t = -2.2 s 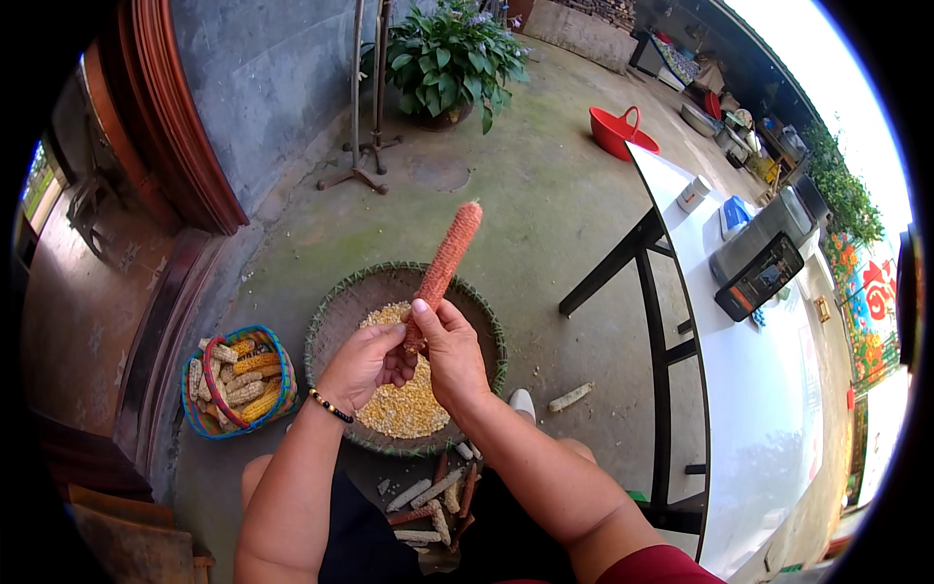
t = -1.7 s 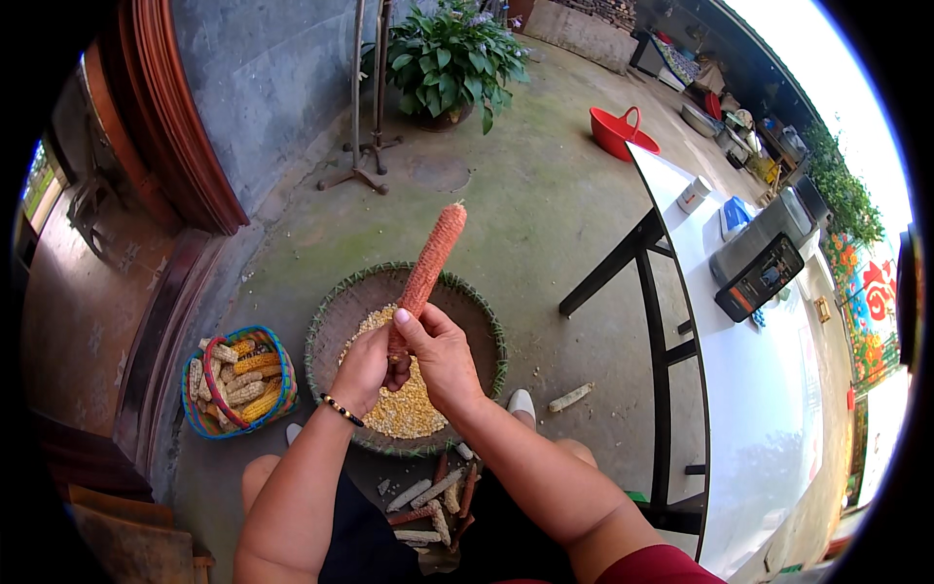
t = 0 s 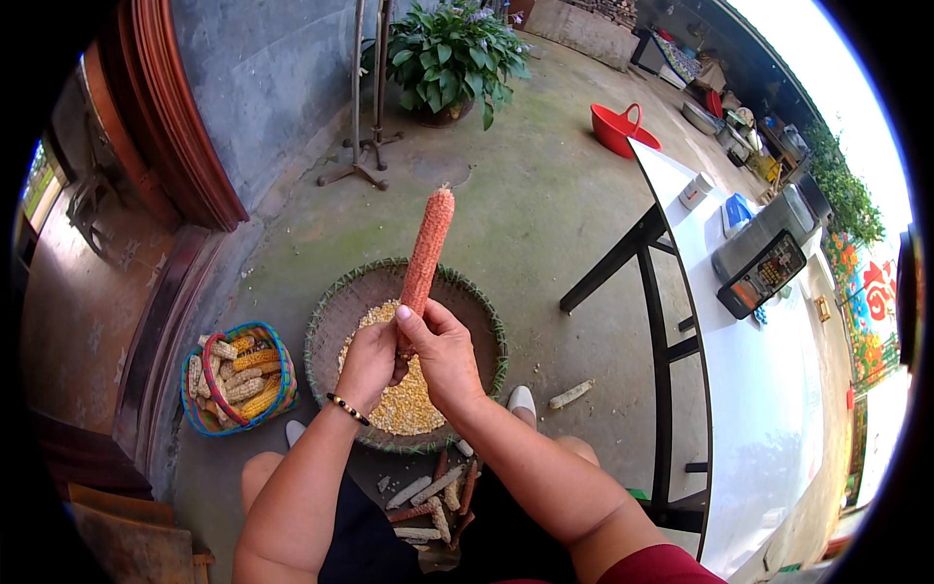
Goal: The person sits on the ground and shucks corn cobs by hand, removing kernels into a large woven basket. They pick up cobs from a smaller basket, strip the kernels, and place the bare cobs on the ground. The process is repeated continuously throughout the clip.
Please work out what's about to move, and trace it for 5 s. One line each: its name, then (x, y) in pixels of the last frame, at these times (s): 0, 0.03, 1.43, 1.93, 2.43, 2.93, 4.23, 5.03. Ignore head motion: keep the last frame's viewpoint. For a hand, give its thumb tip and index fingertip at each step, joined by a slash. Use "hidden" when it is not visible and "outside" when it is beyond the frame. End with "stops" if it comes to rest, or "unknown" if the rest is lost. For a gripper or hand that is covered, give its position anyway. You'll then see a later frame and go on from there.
bare reddish corn cob: (423, 266) (423, 267) (525, 291) (588, 281) (550, 363) stops
yellow ear of corn: (258, 403) (258, 403) (258, 403) (258, 403) (258, 403) (258, 403) (263, 364) (395, 374)
left hand: (396, 315)/(411, 338) (397, 315)/(411, 338) (403, 333)/(406, 330) (398, 330)/(401, 332) (327, 353)/(335, 352) (267, 431)/(270, 434) (246, 372)/(251, 370) (346, 309)/(365, 315)
right hand: (405, 307)/(400, 309) (407, 306)/(401, 310) (546, 273)/(520, 282) (606, 264)/(591, 265) (569, 261)/(554, 264) (527, 258)/(521, 261) (432, 277)/(429, 281) (400, 374)/(393, 389)

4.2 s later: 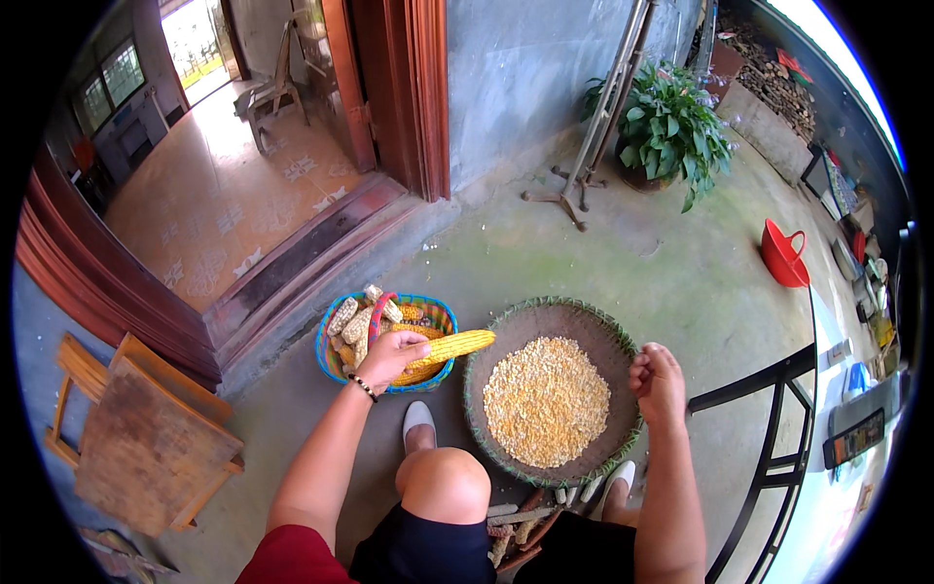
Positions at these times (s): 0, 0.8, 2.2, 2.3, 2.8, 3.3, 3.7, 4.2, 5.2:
yellow ear of corn: (447, 347) (625, 424) (610, 381) (619, 371) (626, 378) (622, 382) (625, 385) (625, 389) (638, 396)
left hand: (427, 346)/(428, 346) (606, 350)/(613, 360) (585, 322)/(595, 337) (586, 328)/(594, 338) (589, 339)/(595, 351) (583, 346)/(593, 353) (583, 348)/(589, 352) (579, 364)/(590, 359) (605, 359)/(597, 365)
right hand: (651, 346)/(647, 348) (619, 421)/(596, 429) (595, 409)/(615, 389) (612, 405)/(630, 385) (621, 409)/(636, 381) (621, 410)/(635, 382) (628, 412)/(640, 384) (629, 417)/(641, 385) (826, 438)/(834, 443)

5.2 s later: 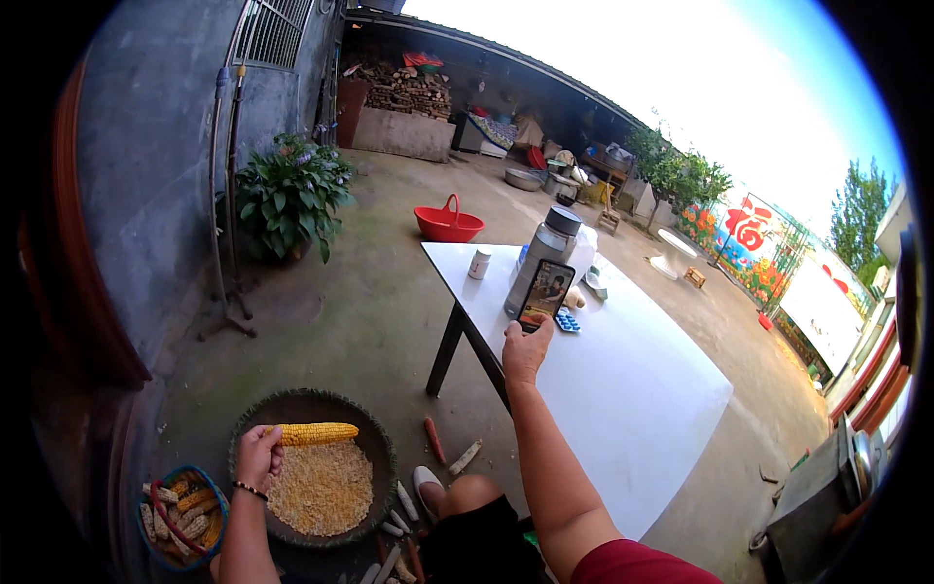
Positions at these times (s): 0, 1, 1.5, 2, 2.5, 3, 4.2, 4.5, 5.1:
yellow ear of corn: (312, 434) (301, 420) (332, 404) (340, 402) (340, 403) (334, 402) stops
left hand: (276, 427)/(278, 435) (258, 422)/(271, 435) (308, 434)/(327, 434) (315, 435)/(329, 432) (315, 441)/(330, 433) (311, 441)/(326, 433) (311, 436)/(325, 430) (310, 436)/(324, 434) (309, 444)/(318, 436)
right hand: (513, 324)/(531, 318) (323, 398)/(329, 384) (333, 360)/(336, 373) (346, 359)/(349, 370) (343, 362)/(348, 372) (332, 362)/(337, 370) (332, 363)/(337, 372) (325, 370)/(332, 375) (321, 369)/(329, 374)

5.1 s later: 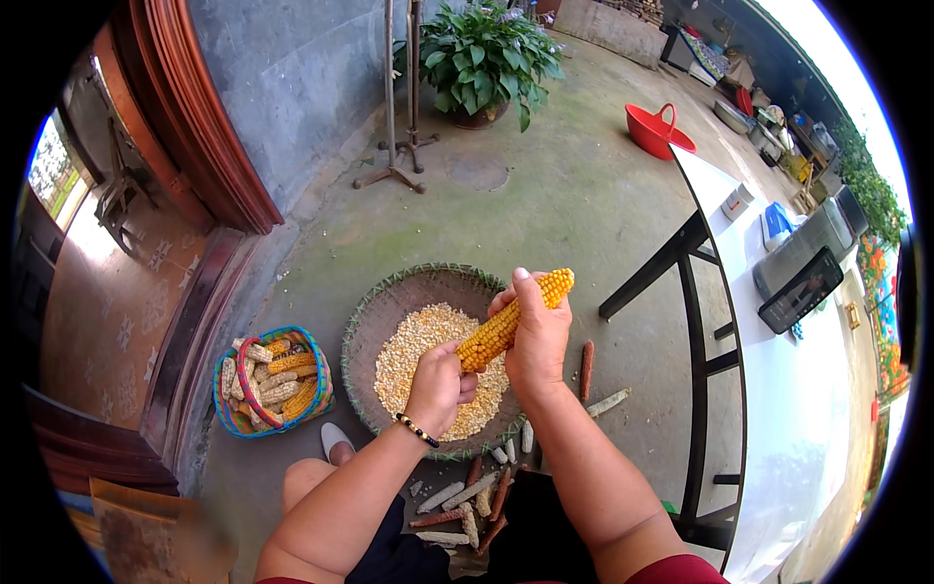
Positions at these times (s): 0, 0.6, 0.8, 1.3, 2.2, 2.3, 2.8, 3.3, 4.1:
yellow ear of corn: (509, 323) (513, 323) (509, 321) (522, 307) (530, 310) (529, 311) (522, 314) (510, 310) (524, 310)
left hand: (461, 361)/(477, 352) (468, 358)/(482, 342) (471, 360)/(481, 341) (481, 358)/(496, 360) (484, 349)/(487, 343) (492, 351)/(493, 341) (483, 360)/(495, 342) (469, 355)/(479, 346) (482, 361)/(485, 341)
right hand: (521, 272)/(528, 281) (522, 276)/(529, 284) (518, 275)/(528, 282) (522, 267)/(522, 275) (529, 271)/(535, 280) (528, 272)/(533, 282) (513, 279)/(520, 289) (497, 285)/(505, 293) (515, 275)/(522, 283)

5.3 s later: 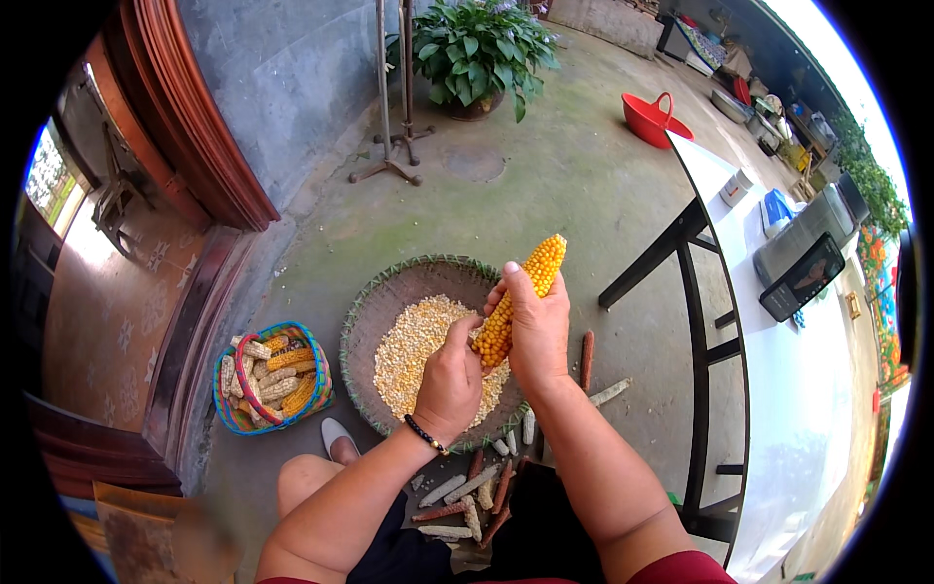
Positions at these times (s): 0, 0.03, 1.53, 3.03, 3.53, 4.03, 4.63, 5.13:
yellow ear of corn: (518, 301) (518, 301) (508, 305) (513, 313) (503, 313) (496, 313) (499, 319) (489, 315)
left hand: (471, 351)/(477, 322) (471, 348)/(475, 322) (505, 376)/(494, 378) (490, 372)/(477, 352) (488, 385)/(483, 375) (480, 389)/(479, 379) (497, 407)/(479, 402) (485, 388)/(476, 382)
right hand: (511, 265)/(519, 274) (512, 266)/(519, 274) (489, 284)/(497, 284) (494, 290)/(508, 287) (480, 310)/(492, 292) (470, 320)/(481, 291) (480, 329)/(485, 301) (465, 318)/(474, 299)

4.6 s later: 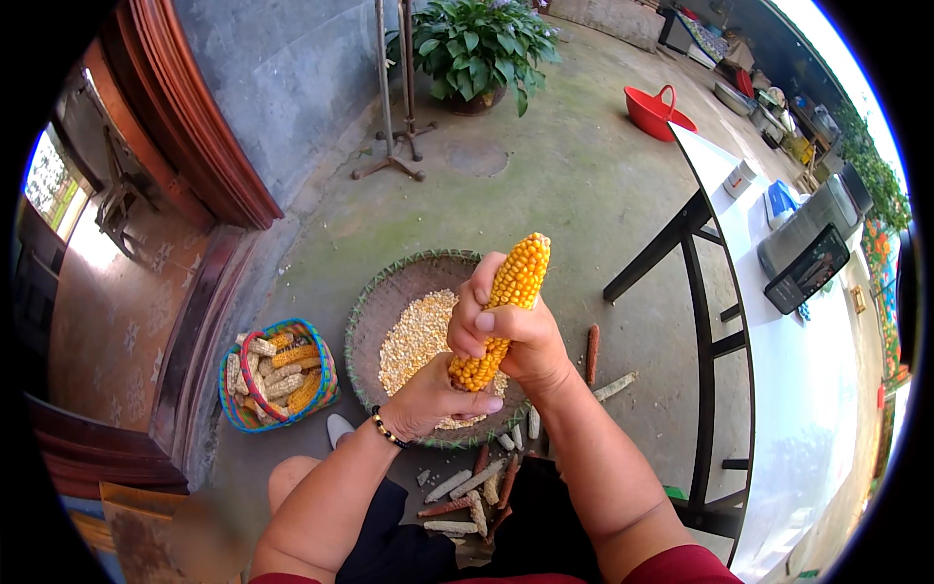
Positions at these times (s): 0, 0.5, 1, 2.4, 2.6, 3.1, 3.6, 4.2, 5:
yellow ear of corn: (501, 312) (491, 309) (488, 306) (473, 308) (471, 312) (472, 308) (477, 315) (480, 314) (478, 307)
left hand: (500, 401)/(482, 396) (488, 382)/(479, 376) (496, 385)/(491, 359) (481, 371)/(469, 349) (482, 364)/(466, 340) (484, 372)/(473, 336) (483, 376)/(477, 342) (491, 358)/(471, 310) (473, 382)/(471, 354)
right hand: (481, 322)/(486, 294) (466, 311)/(476, 292) (462, 313)/(473, 294) (455, 307)/(461, 297) (452, 306)/(460, 297) (447, 306)/(456, 293) (455, 315)/(463, 308) (460, 297)/(471, 293) (464, 312)/(468, 300)

